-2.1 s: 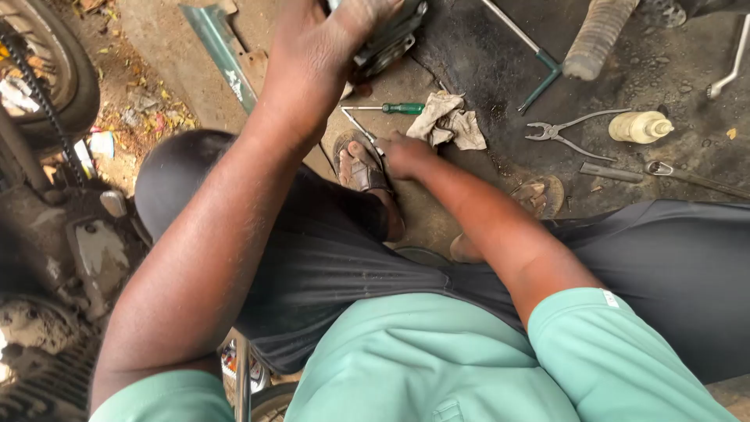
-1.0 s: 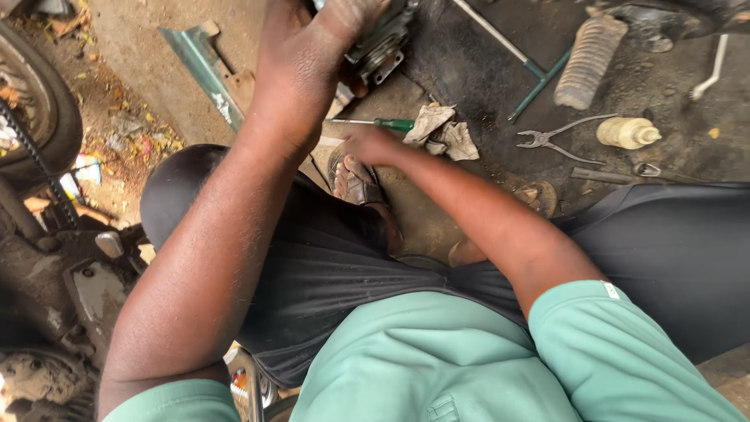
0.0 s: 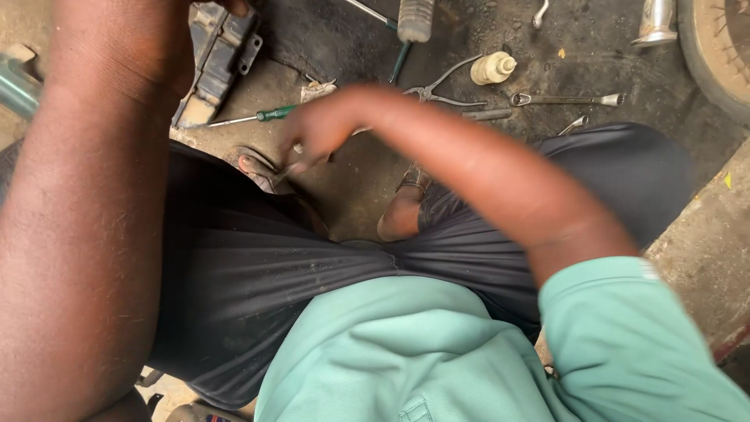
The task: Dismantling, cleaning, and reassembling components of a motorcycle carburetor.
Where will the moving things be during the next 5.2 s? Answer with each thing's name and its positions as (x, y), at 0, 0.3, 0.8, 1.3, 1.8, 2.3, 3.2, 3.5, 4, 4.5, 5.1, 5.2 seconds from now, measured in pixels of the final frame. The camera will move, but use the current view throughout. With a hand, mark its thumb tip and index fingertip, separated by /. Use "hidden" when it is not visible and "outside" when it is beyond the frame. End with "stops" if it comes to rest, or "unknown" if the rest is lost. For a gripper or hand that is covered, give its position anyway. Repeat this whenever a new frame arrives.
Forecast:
grey metal carburetor: hidden hidden outside (403, 36) (398, 41) (403, 48) (395, 49) (394, 48) (387, 45) stops
silver metal-handled screwdriver: (291, 168) (313, 116) (399, 178) outside (546, 32) (540, 23) (525, 7) (524, 10) (519, 13) (517, 3) (515, 5) (510, 6)
left hand: outside (363, 5)/(345, 4) (393, 12)/outside (433, 64)/(400, 10) (427, 76)/(392, 13) (434, 93)/(397, 21) (427, 84)/(387, 31) (425, 85)/(385, 35) (420, 78)/(380, 30) (421, 82)/(383, 31) (422, 75)/(383, 25) (421, 76)/(378, 23)
right hand: (294, 173)/(276, 168) (336, 115)/(313, 112) (431, 188)/(400, 180) (635, 1)/outside (527, 62)/(577, 23) (524, 53)/(574, 15) (509, 32)/outside (503, 42)/outside (503, 42)/outside (507, 25)/outside (506, 35)/outside (500, 38)/outside

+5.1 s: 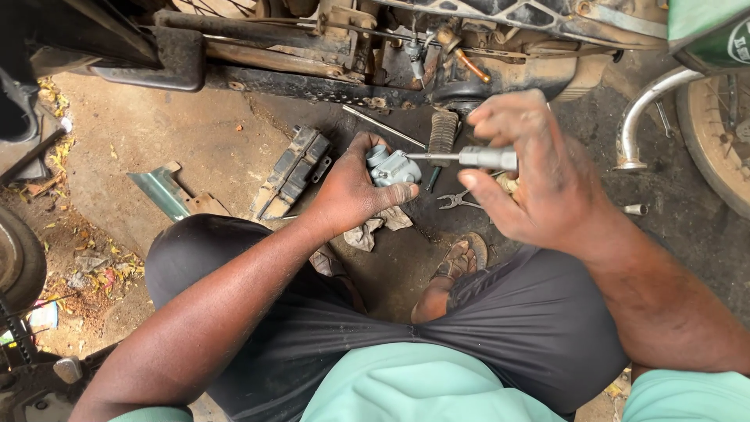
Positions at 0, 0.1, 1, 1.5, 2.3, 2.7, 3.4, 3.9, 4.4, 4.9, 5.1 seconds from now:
silver metal-handled screwdriver: (464, 157) (464, 156) (459, 155) (457, 159) (455, 168) (444, 196) (445, 191) (442, 189) (448, 177) (442, 175) (440, 177)
left hand: (417, 192)/(392, 154) (417, 192)/(388, 153) (415, 189)/(387, 148) (413, 186)/(382, 139) (415, 186)/(384, 143) (414, 188)/(385, 145) (415, 190)/(387, 146) (413, 191)/(384, 144) (412, 188)/(379, 141) stops
right hand: (461, 175)/(490, 132) (460, 176)/(491, 133) (462, 176)/(489, 146) (458, 182)/(494, 150) (460, 191)/(483, 161) (449, 218)/(462, 204) (454, 207)/(461, 206) (446, 213)/(467, 181) (449, 204)/(483, 162) (447, 200)/(476, 168) (444, 196)/(476, 164)

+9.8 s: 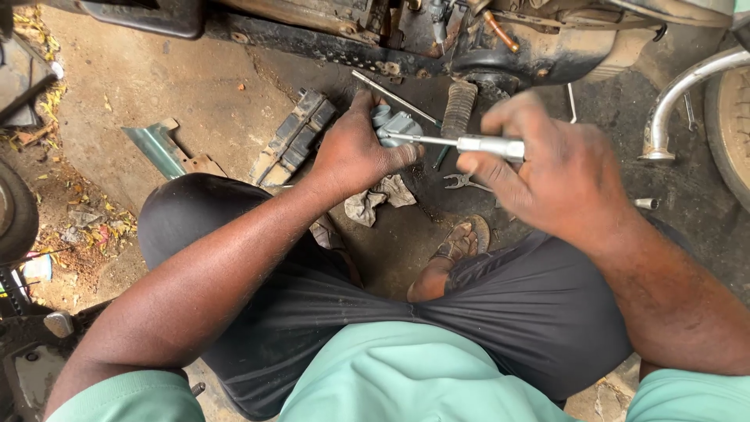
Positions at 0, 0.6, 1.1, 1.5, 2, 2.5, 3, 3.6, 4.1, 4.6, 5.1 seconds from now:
silver metal-handled screwdriver: (458, 142) (476, 139) (472, 159) (466, 163) (461, 150) (473, 148) (466, 149) (467, 150) (464, 154) stops
left hand: (418, 154)/(381, 102) (421, 141)/(385, 107) (422, 133)/(389, 107) (423, 137)/(391, 111) (415, 137)/(378, 106) (427, 133)/(389, 104) (421, 136)/(387, 109) stops
right hand: (463, 168)/(501, 129) (482, 151)/(504, 133) (478, 172)/(497, 157) (472, 177)/(483, 158) (462, 170)/(501, 128) (474, 171)/(515, 128) (470, 172)/(502, 138) (469, 166)/(499, 130) (468, 178)/(496, 149) (474, 170)/(503, 144) (473, 181)/(499, 135)

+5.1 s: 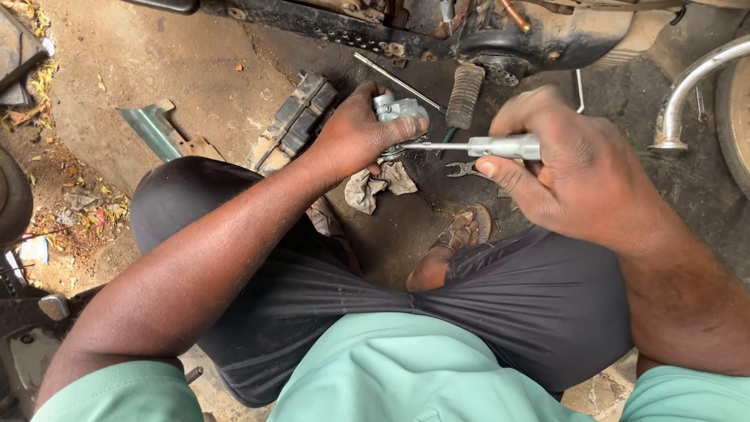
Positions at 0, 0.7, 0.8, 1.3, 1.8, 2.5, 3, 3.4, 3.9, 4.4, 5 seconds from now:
grey metal carburetor: (401, 115) (399, 114) (398, 114) (399, 111) (400, 112) (400, 115) (398, 114) (394, 107) (401, 120) (408, 135) (399, 131)
silver metal-handled screwdriver: (471, 147) (473, 142) (472, 140) (472, 139) (472, 145) (471, 144) (465, 141) (515, 115) (529, 126) (515, 143) (512, 124)
left hand: (421, 123)/(385, 93) (422, 124)/(386, 100) (421, 123)/(385, 97) (423, 123)/(382, 91) (423, 122)/(387, 95) (423, 123)/(382, 92) (418, 128)/(386, 98) (410, 106)/(381, 85) (407, 86)/(406, 102) (427, 126)/(416, 115) (416, 115)/(384, 96)
right hand: (479, 171)/(508, 123) (481, 159)/(506, 132) (482, 159)/(515, 123) (480, 154)/(510, 129) (478, 164)/(506, 132) (479, 164)/(515, 124) (470, 160)/(497, 136) (519, 128)/(541, 107) (547, 120)/(594, 86) (524, 142)/(555, 95) (519, 136)/(543, 98)

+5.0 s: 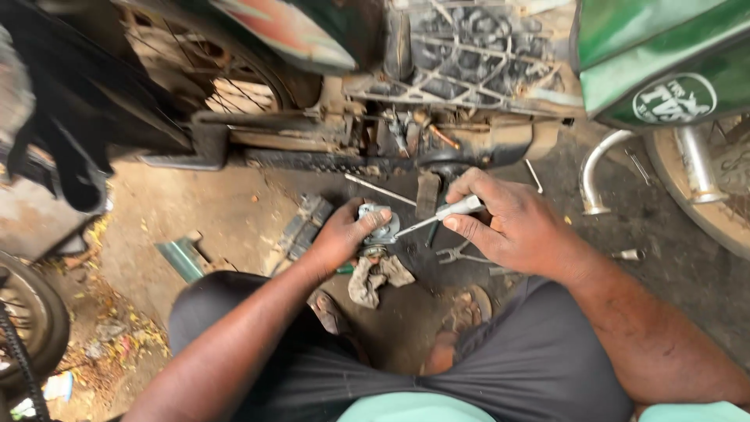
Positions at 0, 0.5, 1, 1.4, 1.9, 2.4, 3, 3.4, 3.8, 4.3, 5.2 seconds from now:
silver metal-handled screwdriver: (439, 216) (440, 215) (441, 213) (443, 215) (431, 219) (431, 224) (438, 220) (438, 222) (433, 224) (434, 221) (428, 227)
left hand: (385, 213)/(365, 200) (384, 209)/(362, 201) (386, 209)/(375, 204) (390, 210)/(364, 202) (386, 211)/(368, 201) (392, 217)/(383, 213) (388, 213)/(379, 209) (390, 218)/(386, 215) stops
right hand: (445, 224)/(458, 194) (448, 222)/(458, 186) (442, 218)/(446, 186) (444, 213)/(451, 183) (437, 228)/(432, 190) (434, 228)/(427, 187) (443, 222)/(444, 187) (436, 223)/(442, 181) (436, 226)/(432, 190) (438, 223)/(439, 194) (429, 231)/(426, 193)

